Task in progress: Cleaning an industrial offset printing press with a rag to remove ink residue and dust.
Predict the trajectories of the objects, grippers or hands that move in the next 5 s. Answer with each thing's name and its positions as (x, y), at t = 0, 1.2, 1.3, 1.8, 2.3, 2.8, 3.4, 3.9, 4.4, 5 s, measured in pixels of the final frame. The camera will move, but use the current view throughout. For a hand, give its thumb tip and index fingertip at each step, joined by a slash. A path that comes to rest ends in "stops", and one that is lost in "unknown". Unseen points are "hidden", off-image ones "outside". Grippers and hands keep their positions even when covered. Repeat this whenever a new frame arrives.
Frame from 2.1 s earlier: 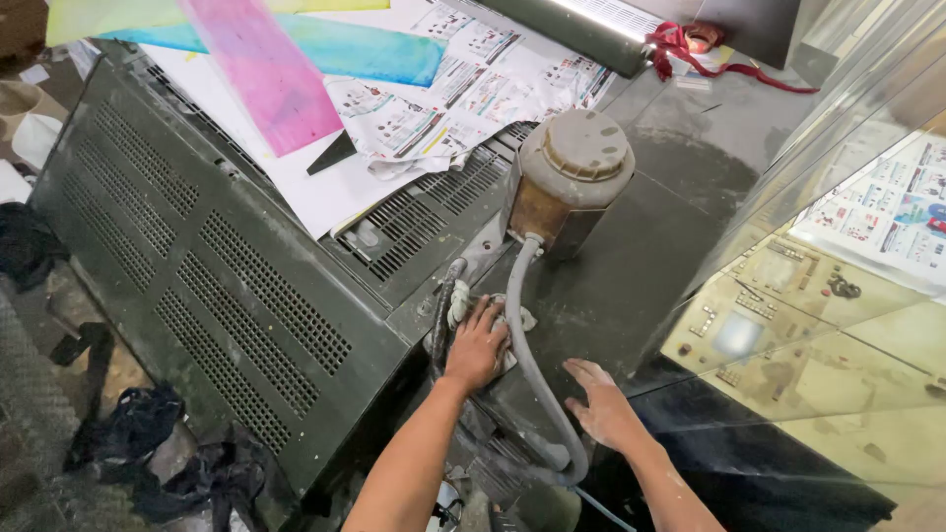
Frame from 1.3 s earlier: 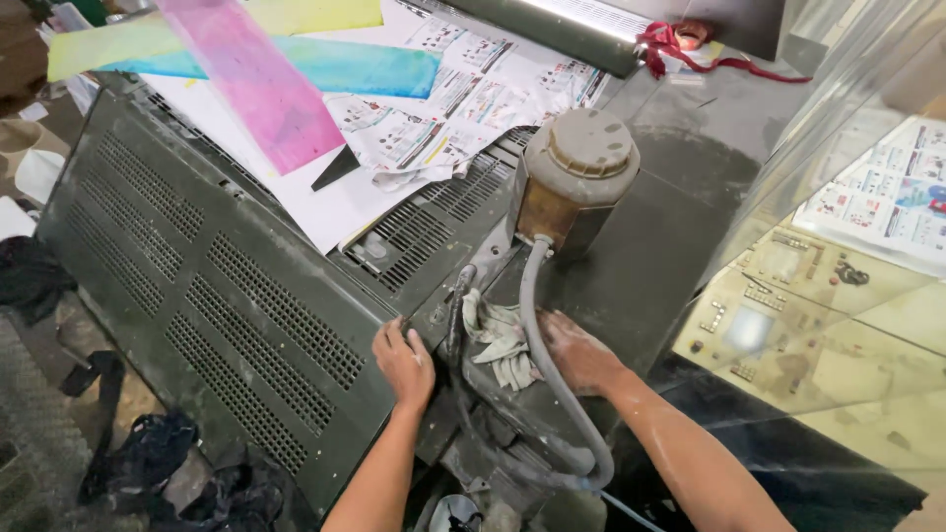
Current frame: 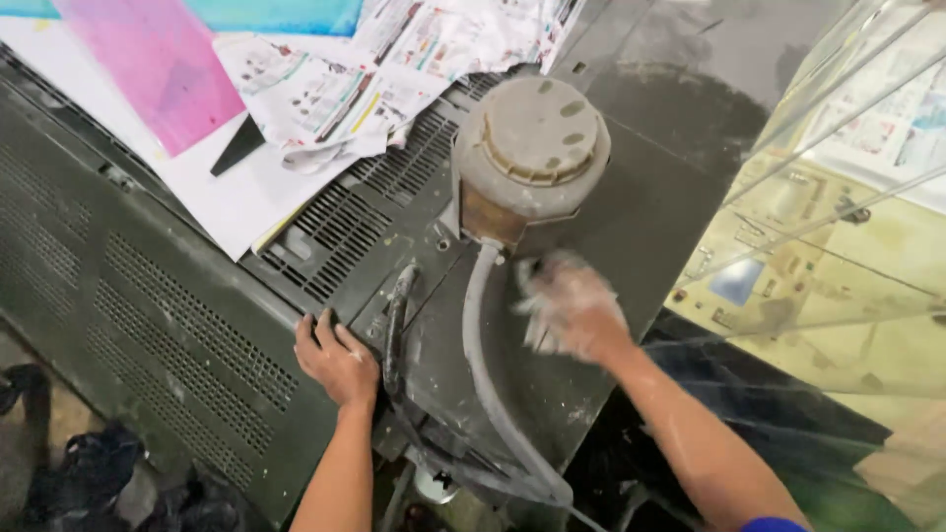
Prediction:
light grey rag: (554, 300) (637, 206) (626, 198) (609, 106) (752, 34) (705, 20) outside (752, 31) (607, 30) (554, 56)
left hand: (342, 325)/(328, 311) (609, 255)/(601, 212) (603, 233)/(584, 196) (614, 198)/(592, 169) (629, 187)/(598, 154) (627, 189)/(596, 152) (623, 173)/(594, 135) (623, 175)/(594, 138) stops
right hand: (547, 321)/(538, 284) (596, 247)/(610, 205) (602, 229)/(608, 188) (578, 123)/(593, 91) (726, 15)/outside (681, 13)/outside outside (736, 14)/(744, 1) (580, 58)/(588, 34) (540, 65)/(536, 39)

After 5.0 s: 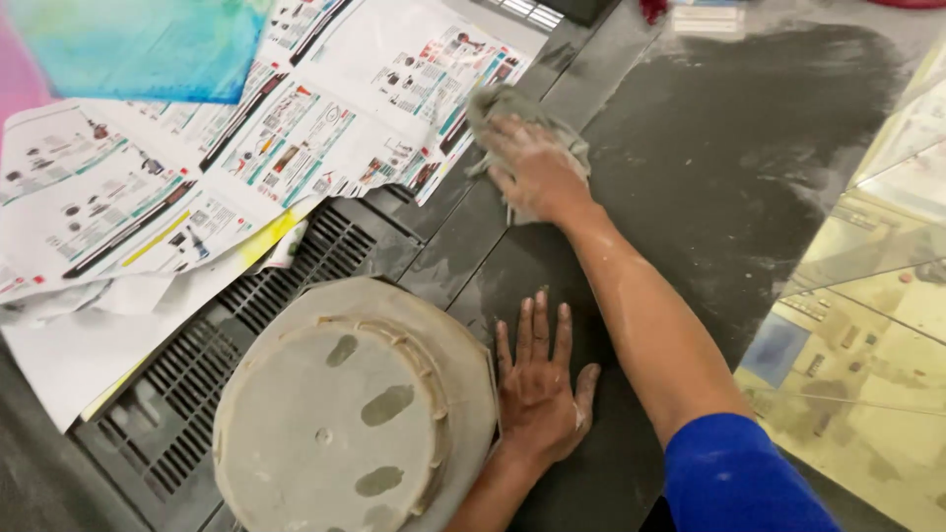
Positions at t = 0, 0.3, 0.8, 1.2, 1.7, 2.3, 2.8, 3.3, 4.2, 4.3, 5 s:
light grey rag: (525, 140) (744, 86) (753, 257) (568, 184) (487, 231) (560, 431) (393, 397) (547, 393) (411, 469) (362, 451) (371, 484)
left hand: (593, 366)/(559, 302) (591, 359)/(556, 299) (585, 369)/(553, 311) (588, 373)/(538, 310) (581, 389)/(537, 324) outside/(515, 476) outside/(213, 517) outside/(259, 520) outside/(311, 521) outside/(351, 483) outside/(387, 519)
right hand: (504, 153)/(500, 114) (704, 87)/(725, 55) (703, 238)/(767, 218) (532, 211)/(529, 172) (469, 291)/(452, 250) (565, 417)/(566, 398) (342, 366)/(337, 301) (575, 379)/(558, 315) (306, 466)/(265, 381) (279, 517)/(232, 426) (385, 525)/(336, 501)

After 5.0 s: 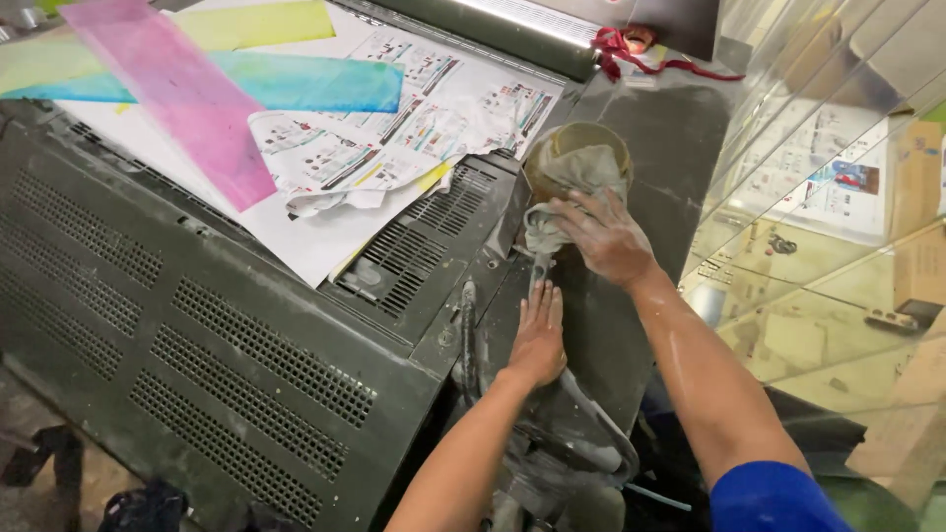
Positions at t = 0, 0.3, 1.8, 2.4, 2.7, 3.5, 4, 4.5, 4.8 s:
light grey rag: (579, 199) (672, 179) (568, 148) (571, 212) (572, 144) (578, 170) (535, 143) (481, 188) (469, 191)
left hand: (556, 340)/(554, 291) (535, 247)/(530, 226) (573, 124)/(541, 121) (560, 117)/(537, 108) (553, 108)/(529, 100) (607, 184)/(593, 141) (486, 153)/(482, 156) (472, 195)/(483, 199) (479, 200)/(475, 190)
right hand: (578, 239)/(557, 221) (654, 188)/(665, 174) (587, 172)/(570, 160) (548, 236)/(571, 213) (588, 156)/(577, 148) (648, 161)/(671, 128) (572, 142)/(594, 105) (508, 147)/(517, 118) (506, 148)/(515, 119)

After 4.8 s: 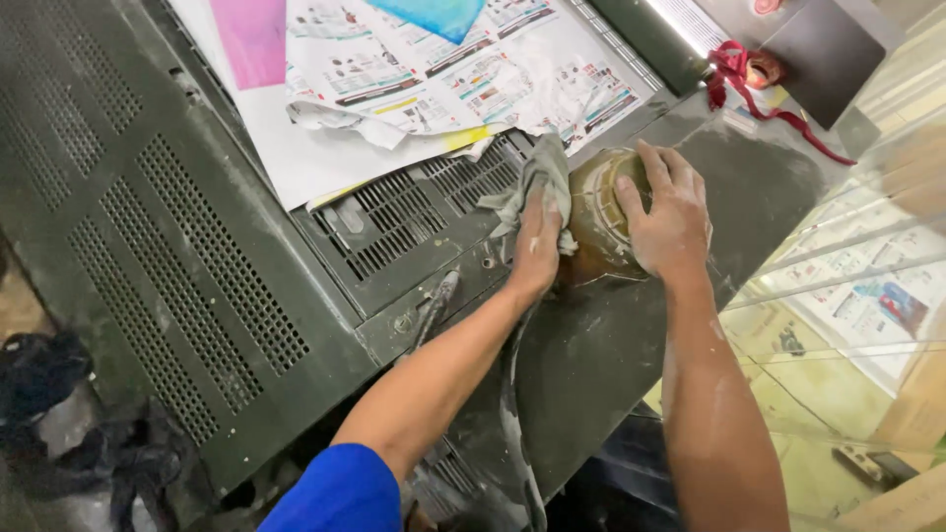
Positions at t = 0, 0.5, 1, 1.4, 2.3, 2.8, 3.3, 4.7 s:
light grey rag: (535, 192) (533, 215) (722, 387) (747, 411) (660, 340) (710, 215) (759, 254) (663, 396)
left hand: (547, 210)/(540, 190) (544, 252)/(533, 226) (724, 430)/(724, 399) (643, 411)/(644, 373) (610, 460)/(598, 346) (611, 459)/(600, 348) (612, 454)/(599, 345) (621, 408)/(618, 380)
right hand: (623, 180)/(644, 143) (635, 187)/(661, 147) (756, 381)/(704, 351) (801, 400)/(793, 382) (627, 328)/(645, 299) (690, 221)/(704, 208) (746, 267)/(765, 266) (649, 421)/(652, 408)

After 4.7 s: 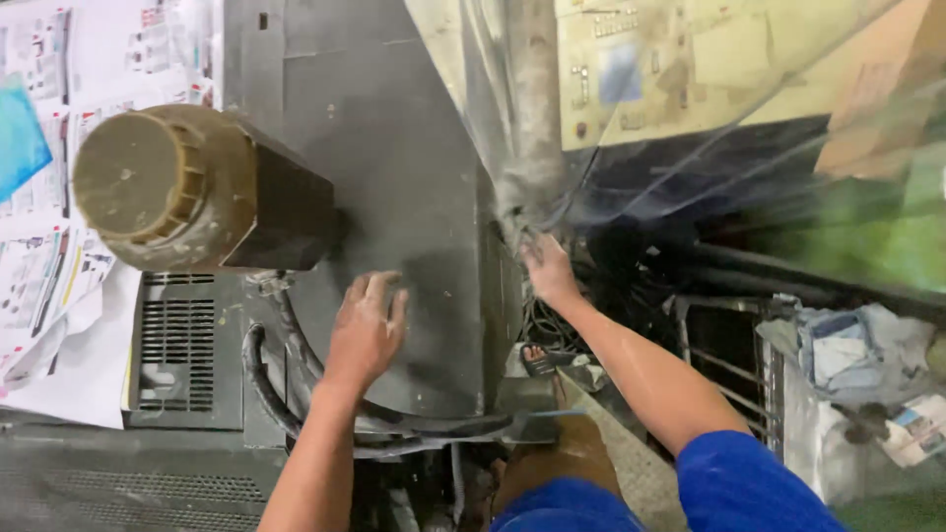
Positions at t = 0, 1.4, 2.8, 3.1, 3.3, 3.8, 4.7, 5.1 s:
light grey rag: (517, 219) (513, 264) (547, 239) (392, 356) (283, 504) outside outside outside
dark navy cloth: outside outside outside outside outside outside outside (199, 529)
left hand: (404, 302)/(389, 279) (436, 292)/(387, 242) outside/(357, 526) outside outside/(270, 524) outside outside (195, 504)/(200, 503)
right hand: (518, 253)/(519, 237) (535, 273)/(514, 265) (545, 238)/(560, 209) (393, 362)/(404, 309) (299, 505)/(288, 469) (248, 403)/(235, 385) (240, 388)/(222, 374) (230, 393)/(212, 376)

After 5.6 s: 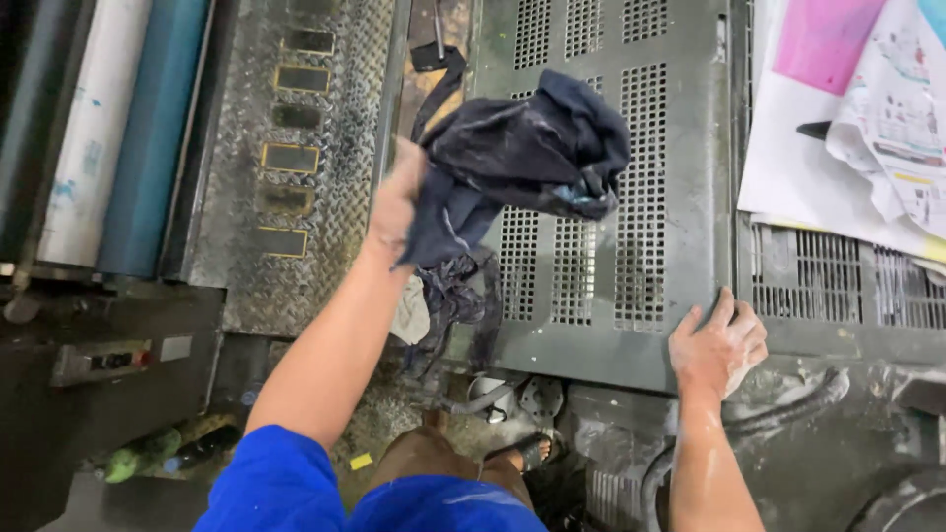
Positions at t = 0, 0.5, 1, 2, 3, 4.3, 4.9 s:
light grey rag: (409, 310) (409, 310) (409, 310) (409, 310) (409, 310) (409, 310) (400, 266)
dark navy cloth: (510, 160) (559, 360) (647, 444) (738, 512) (561, 412) (580, 267) (467, 121)
left hand: (415, 139)/(477, 120) (566, 351)/(554, 329) outside/(717, 512) (646, 492)/(656, 443) (527, 422)/(513, 376) (454, 402)/(450, 387) (405, 273)/(372, 250)
right hand: (696, 311)/(729, 295) (617, 382)/(621, 342) (712, 507)/(733, 470) outside (617, 493)/(636, 437) (587, 294)/(601, 257) (626, 263)/(643, 235)

